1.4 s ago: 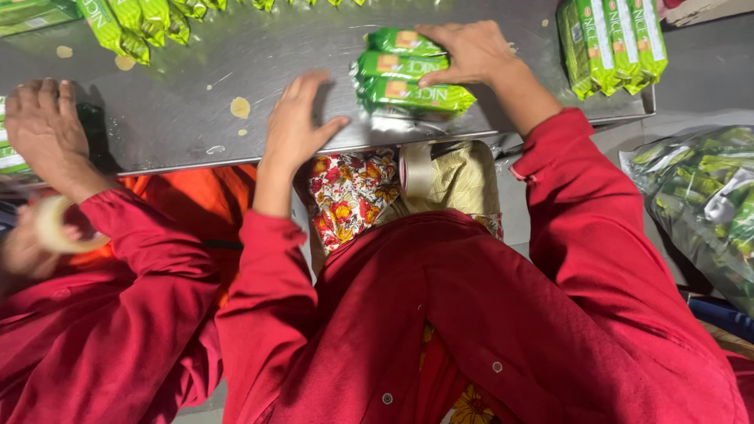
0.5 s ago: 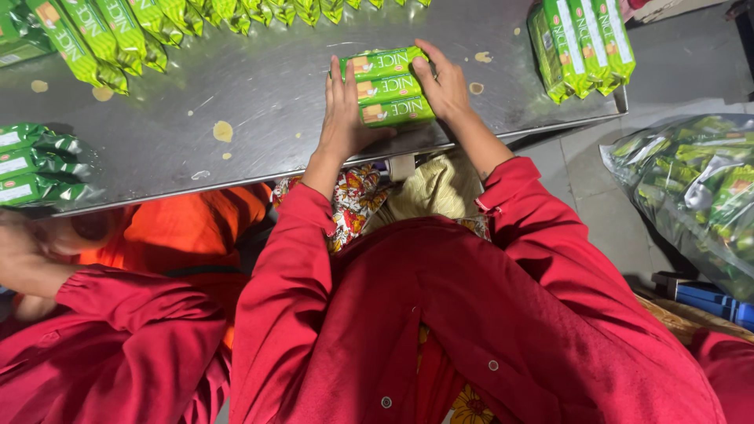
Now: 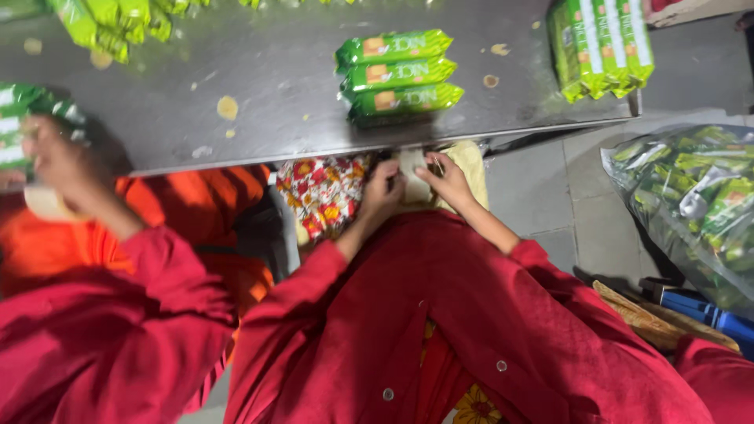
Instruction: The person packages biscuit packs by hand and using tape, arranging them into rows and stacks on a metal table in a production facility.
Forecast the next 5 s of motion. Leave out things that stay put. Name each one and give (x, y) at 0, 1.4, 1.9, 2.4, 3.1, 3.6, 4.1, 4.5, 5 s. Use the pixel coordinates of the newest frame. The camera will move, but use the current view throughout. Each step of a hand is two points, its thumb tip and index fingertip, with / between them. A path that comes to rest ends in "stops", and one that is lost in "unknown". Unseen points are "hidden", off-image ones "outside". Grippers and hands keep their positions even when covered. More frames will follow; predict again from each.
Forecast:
bundle of three green biscuit packs: (398, 74) (398, 74) (407, 97) (401, 98) (405, 97) (405, 85) (384, 83) (382, 84) (400, 79)
roll of clear tape: (412, 175) (418, 177) (399, 175) (417, 171) (380, 12) (439, 148) (424, 171) (415, 185) (415, 185)
left hand: (405, 179)/(400, 163) (422, 208)/(395, 162) (416, 89)/(396, 47) (372, 46)/(377, 62) (407, 149)/(392, 83) (395, 134)/(375, 63) (416, 126)/(394, 62) (410, 125)/(386, 60) (354, 127)/(320, 85)
right hand: (420, 169)/(427, 158) (401, 12)/(411, 18) (402, 29)/(414, 10) (426, 167)/(419, 158) (368, 29)/(375, 22) (441, 156)/(444, 138) (433, 179)/(427, 170) (408, 140)/(407, 137) (405, 129)/(396, 36)

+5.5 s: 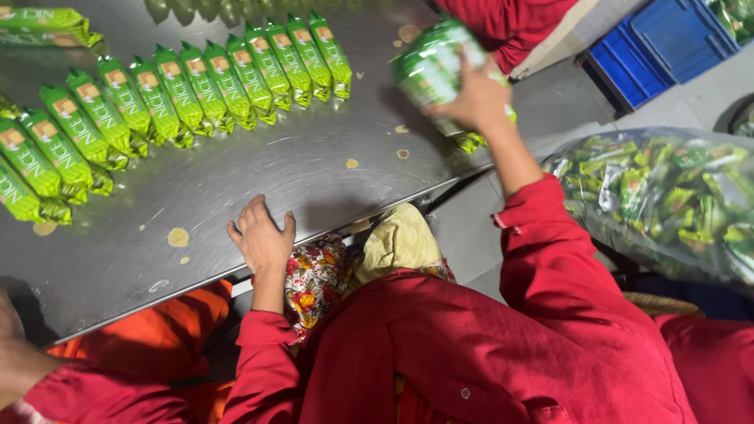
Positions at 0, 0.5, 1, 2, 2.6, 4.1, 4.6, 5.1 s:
bundle of three green biscuit packs: (448, 71) (503, 99) stops
bundle of three green biscuit packs: (309, 59) (309, 59) (327, 73) (350, 179) (337, 182) (337, 182) (348, 185) (327, 189)
roll of clear tape: (368, 248) (368, 248) (368, 248) (368, 248) (369, 263) (372, 245) (367, 249) (392, 194)
left hand: (290, 216)/(259, 197) (290, 218)/(265, 204) (285, 218)/(262, 204) (357, 219)/(310, 164) (358, 254)/(346, 242) (370, 265)/(363, 249) (362, 184)/(332, 154) (262, 192)/(296, 188)
right hand: (430, 115)/(466, 43) (338, 63)/(371, 46) (303, 81)/(328, 41) (367, 159)/(364, 135) (374, 249)/(376, 235) (312, 143)/(319, 142) (379, 193)/(392, 194) (394, 190)/(371, 183)

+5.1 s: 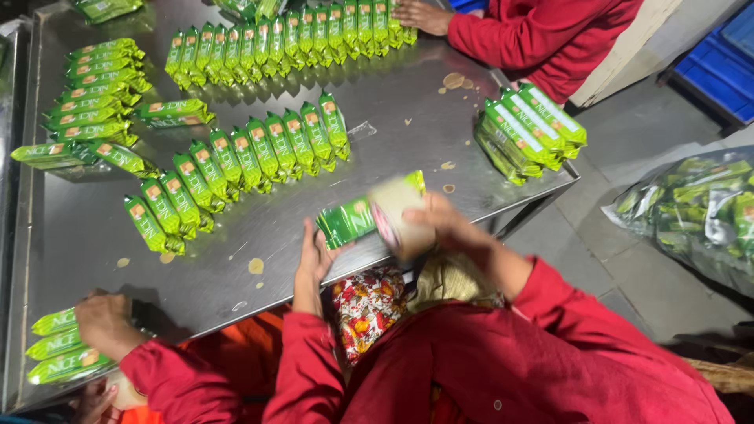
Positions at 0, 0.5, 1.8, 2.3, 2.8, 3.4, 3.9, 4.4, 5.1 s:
bundle of three green biscuit packs: (365, 216) (387, 205) (373, 195) (362, 195) (376, 200) (536, 84) (559, 95) stops
bundle of three green biscuit packs: hidden hidden hidden hidden hidden (376, 87) (376, 87) (406, 98) (378, 211)
roll of clear tape: (402, 218) (360, 161) (396, 263) stops
left hand: (305, 221)/(337, 216) (404, 265)/(382, 224) (386, 225)/(366, 181) (362, 244)/(330, 204) (357, 242)/(326, 220) (347, 240)/(323, 225) (351, 242)/(328, 228) (344, 239)/(321, 226) (377, 244)/(341, 197)
right hand: (407, 214)/(390, 209) (353, 179)/(364, 163) (413, 252)/(407, 246) (382, 210)/(385, 205) (400, 233)/(364, 175) (519, 107)/(574, 60) (381, 80)/(413, 58) (391, 104)/(416, 73) (383, 200)/(377, 171)

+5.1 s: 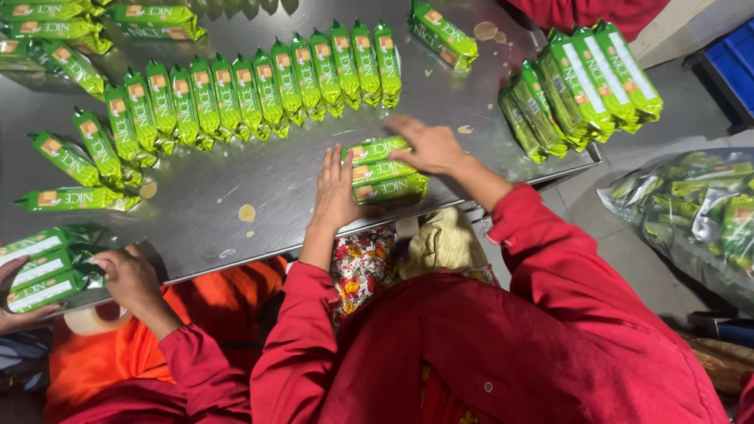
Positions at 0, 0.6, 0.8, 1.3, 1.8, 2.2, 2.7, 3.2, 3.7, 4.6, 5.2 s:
bundle of three green biscuit packs: (384, 170) (382, 168) (377, 158) (377, 158) (377, 158) (377, 158) (394, 172) (386, 179) (401, 173) (408, 150) (393, 150)
roll of clear tape: (406, 227) (406, 227) (406, 227) (417, 239) (412, 242) (402, 222) (401, 235) (406, 234) (374, 113) (422, 216) (417, 223)
left hand: (378, 204)/(347, 148) (379, 210)/(341, 166) (389, 234)/(381, 224) (412, 215)/(418, 217) (409, 222)/(410, 212) (405, 240)/(389, 212) (399, 163)/(376, 140) (349, 151)/(350, 157) (415, 240)/(414, 213) (392, 194)/(373, 138) (405, 190)/(386, 136)
right hand: (393, 157)/(389, 126) (426, 156)/(432, 139) (424, 221)/(432, 212) (411, 252)/(419, 243) (406, 208)/(405, 198) (356, 123)/(363, 123) (403, 129)/(403, 126) (396, 230)/(393, 227) (364, 112)/(372, 102) (424, 235)/(418, 215) (430, 228)/(423, 220)

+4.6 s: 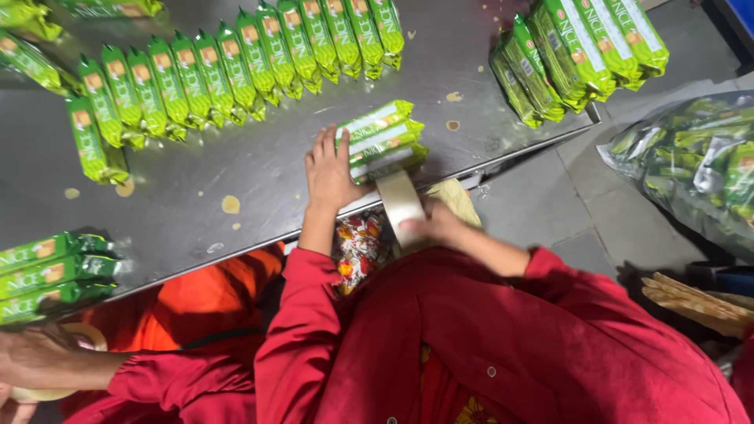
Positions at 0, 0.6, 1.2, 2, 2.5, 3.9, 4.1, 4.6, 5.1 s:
bundle of three green biscuit packs: (379, 141) (363, 144) (347, 144) (448, 104) (478, 111) stops
bundle of three green biscuit packs: hidden hidden hidden (371, 17) (372, 5) (359, 138) (370, 182) (374, 163) (364, 164)
roll of clear tape: (402, 208) (398, 217) (393, 227) stops
left hand: (371, 187)/(343, 131) (382, 182)/(356, 128) (356, 187)/(337, 134) (312, 200)/(278, 181) (312, 196)/(287, 180) (339, 205)/(299, 161) (358, 219)/(328, 152) (379, 202)/(328, 149) (374, 226)/(368, 219)
right hand: (408, 226)/(401, 205) (415, 217)/(407, 209) (382, 172)/(381, 168) (411, 107)/(436, 74) (381, 45)/(409, 21) (365, 162)/(369, 110) (375, 194)/(356, 151) (384, 131)/(386, 117) (416, 209)/(421, 199)

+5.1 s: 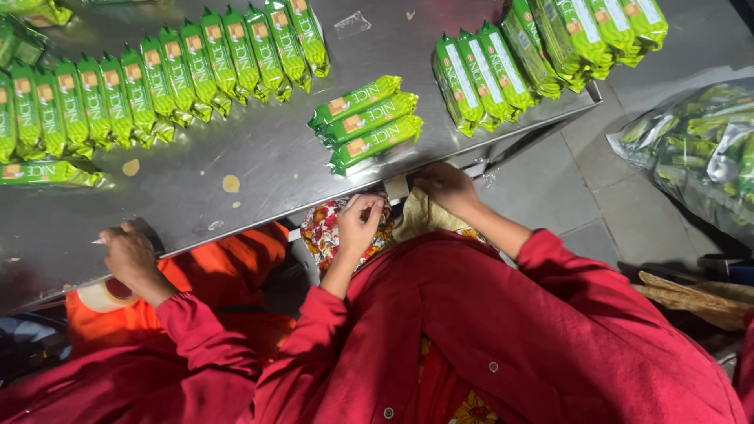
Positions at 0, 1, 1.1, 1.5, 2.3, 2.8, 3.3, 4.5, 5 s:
bundle of three green biscuit packs: (366, 124) (366, 124) (366, 124) (366, 124) (379, 157) (379, 144) (376, 142) (364, 122) (368, 129)
roll of clear tape: (396, 187) (408, 227) (400, 211) (403, 204) (400, 219) (351, 65) (350, 75) (399, 207) (399, 207)
left hand: (375, 199)/(369, 192) (403, 209)/(410, 205) (395, 209)/(384, 190) (396, 224)/(388, 199) (349, 125)/(351, 126) (358, 193)/(401, 183) (384, 188)/(357, 126) (383, 162)/(357, 108) (341, 178)/(303, 154)
right hand: (417, 184)/(422, 174) (398, 203)/(404, 188) (383, 173)/(387, 166) (351, 101)/(360, 99) (390, 217)/(402, 196) (350, 62)/(348, 51) (344, 94)/(348, 87) (393, 170)/(378, 167) (376, 150)/(359, 93)

